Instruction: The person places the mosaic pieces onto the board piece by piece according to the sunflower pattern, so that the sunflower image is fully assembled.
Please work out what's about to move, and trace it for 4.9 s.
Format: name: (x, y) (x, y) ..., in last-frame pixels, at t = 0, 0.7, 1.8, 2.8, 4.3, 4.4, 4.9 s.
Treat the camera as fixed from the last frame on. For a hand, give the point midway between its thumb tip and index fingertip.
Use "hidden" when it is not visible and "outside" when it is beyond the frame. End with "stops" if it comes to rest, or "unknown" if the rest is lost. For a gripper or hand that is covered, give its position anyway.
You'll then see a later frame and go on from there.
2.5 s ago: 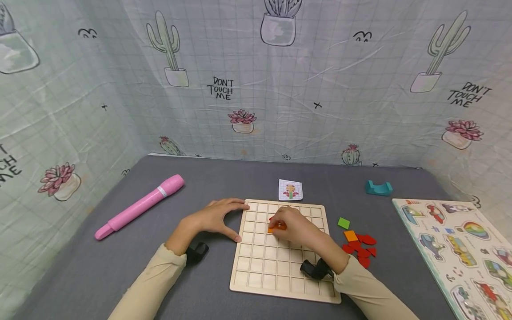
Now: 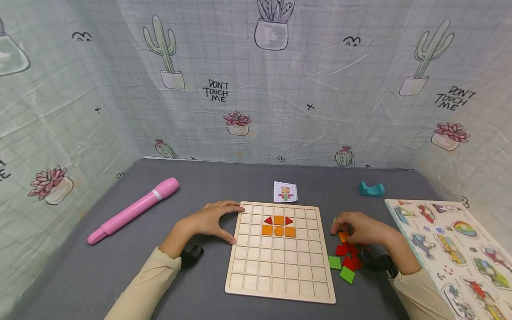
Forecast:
orange square tile: (344, 236) (334, 235) (300, 243) (279, 242) stops
right hand: (337, 239) (329, 239) (295, 249) (276, 247) (286, 223) stops

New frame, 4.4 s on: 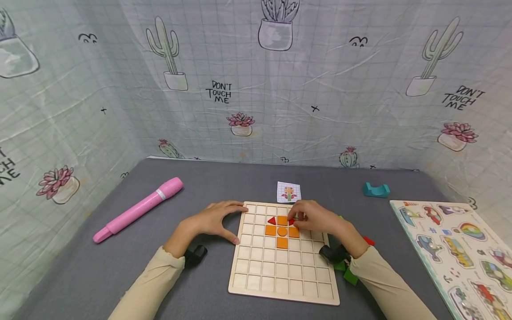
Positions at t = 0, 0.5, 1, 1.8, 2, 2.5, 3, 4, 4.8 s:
right hand: (290, 224) (289, 221) (290, 222) (296, 222) (304, 225) (323, 237) (336, 243) (358, 239) (348, 235)

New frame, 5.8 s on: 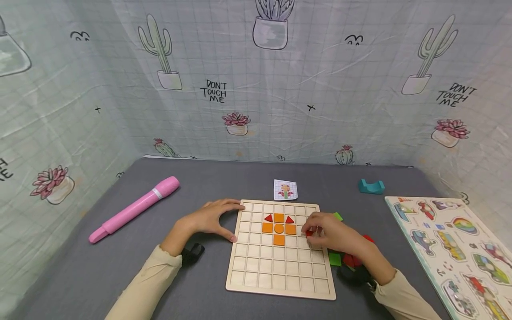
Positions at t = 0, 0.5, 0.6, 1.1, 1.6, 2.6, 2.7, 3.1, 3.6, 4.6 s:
red triangle tile: (310, 233) (295, 239) (294, 239) (291, 240) stops
red triangle tile: hidden hidden hidden hidden hidden hidden hidden (364, 249) (364, 247) (347, 239)
right hand: (304, 238) (290, 244) (289, 244) (288, 243) (289, 242) (324, 241) (330, 241) (353, 245) (360, 250) (341, 243)

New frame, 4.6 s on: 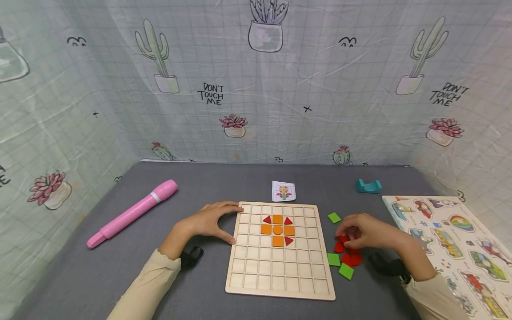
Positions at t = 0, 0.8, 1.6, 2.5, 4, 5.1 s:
red triangle tile: (346, 238) (300, 242) (267, 238) stops
right hand: (340, 242) (297, 246) (263, 243) (263, 243) (325, 226) (331, 223)

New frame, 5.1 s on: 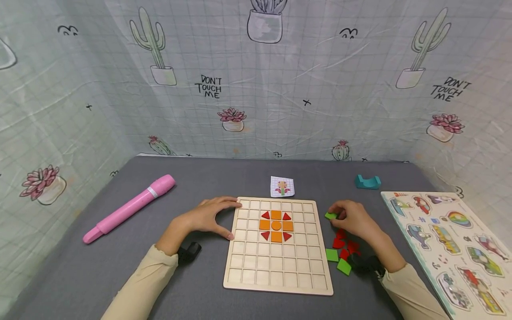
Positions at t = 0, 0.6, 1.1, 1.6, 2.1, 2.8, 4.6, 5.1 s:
green square tile: (330, 216) (320, 220) (303, 234) (285, 247) (281, 250) (276, 249) stops
right hand: (329, 219) (318, 224) (300, 237) (284, 251) (280, 255) (278, 254) (329, 242) (328, 243)

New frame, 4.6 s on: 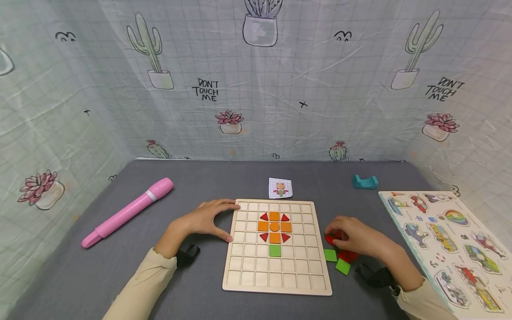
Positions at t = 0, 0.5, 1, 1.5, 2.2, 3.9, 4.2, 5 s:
red quarter-circle tile: (331, 239) (331, 241) (330, 240) (317, 242) (298, 252) (289, 253) stops
right hand: (327, 243) (326, 244) (326, 242) (313, 246) (296, 258) (302, 252) (319, 243) (337, 239)

